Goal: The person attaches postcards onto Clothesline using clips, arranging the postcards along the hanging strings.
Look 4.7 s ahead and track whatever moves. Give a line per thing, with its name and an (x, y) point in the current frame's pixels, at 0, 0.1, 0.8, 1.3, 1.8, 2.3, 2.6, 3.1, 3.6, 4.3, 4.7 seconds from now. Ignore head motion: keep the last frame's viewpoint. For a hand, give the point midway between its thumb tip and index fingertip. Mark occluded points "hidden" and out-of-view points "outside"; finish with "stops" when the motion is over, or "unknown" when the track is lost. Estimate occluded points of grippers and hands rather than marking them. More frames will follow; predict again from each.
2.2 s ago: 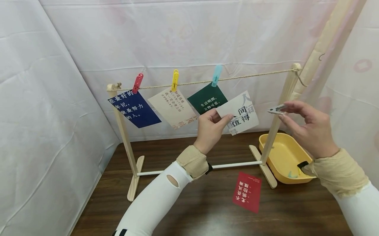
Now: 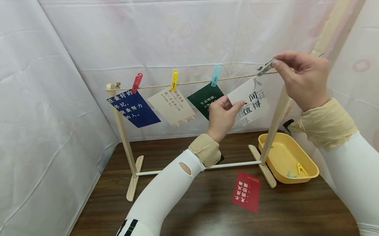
left hand: (243, 99) (243, 99) (242, 98) (239, 104) (237, 105) (235, 111) (235, 118) (234, 131) (230, 143) (228, 158) (232, 166)
right hand: (274, 58) (272, 58) (266, 59) (276, 60) (280, 75) (283, 92) (284, 100) (288, 110) (290, 120) (287, 130) (285, 138)

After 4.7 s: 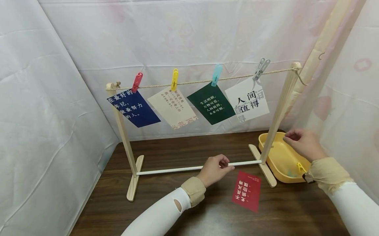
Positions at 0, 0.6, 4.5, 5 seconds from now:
red postcard: (246, 191) (246, 191) (239, 187) (240, 180)
light blue clothespin: (291, 174) (291, 174) hidden (285, 155)
left hand: (232, 167) (238, 180) (233, 182) (235, 176)
right hand: (286, 139) (285, 154) unknown

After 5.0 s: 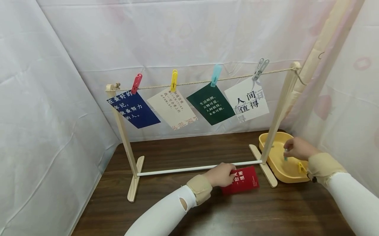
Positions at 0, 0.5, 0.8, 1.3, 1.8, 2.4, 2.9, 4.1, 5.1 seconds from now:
red postcard: (240, 180) (243, 170) (244, 164) (251, 155) (255, 141) (258, 128) (264, 125) (275, 106) (281, 98)
light blue clothespin: (285, 155) (284, 146) (287, 143) (289, 135) (292, 126) (298, 113) (305, 105) (309, 81) (306, 63)
left hand: (235, 177) (234, 172) (238, 166) (245, 158) (250, 145) (253, 134) (257, 129) (266, 113) (273, 104)
right hand: (286, 153) (286, 145) (288, 142) (292, 135) (296, 127) (304, 114) (312, 105) (318, 81) (320, 55)

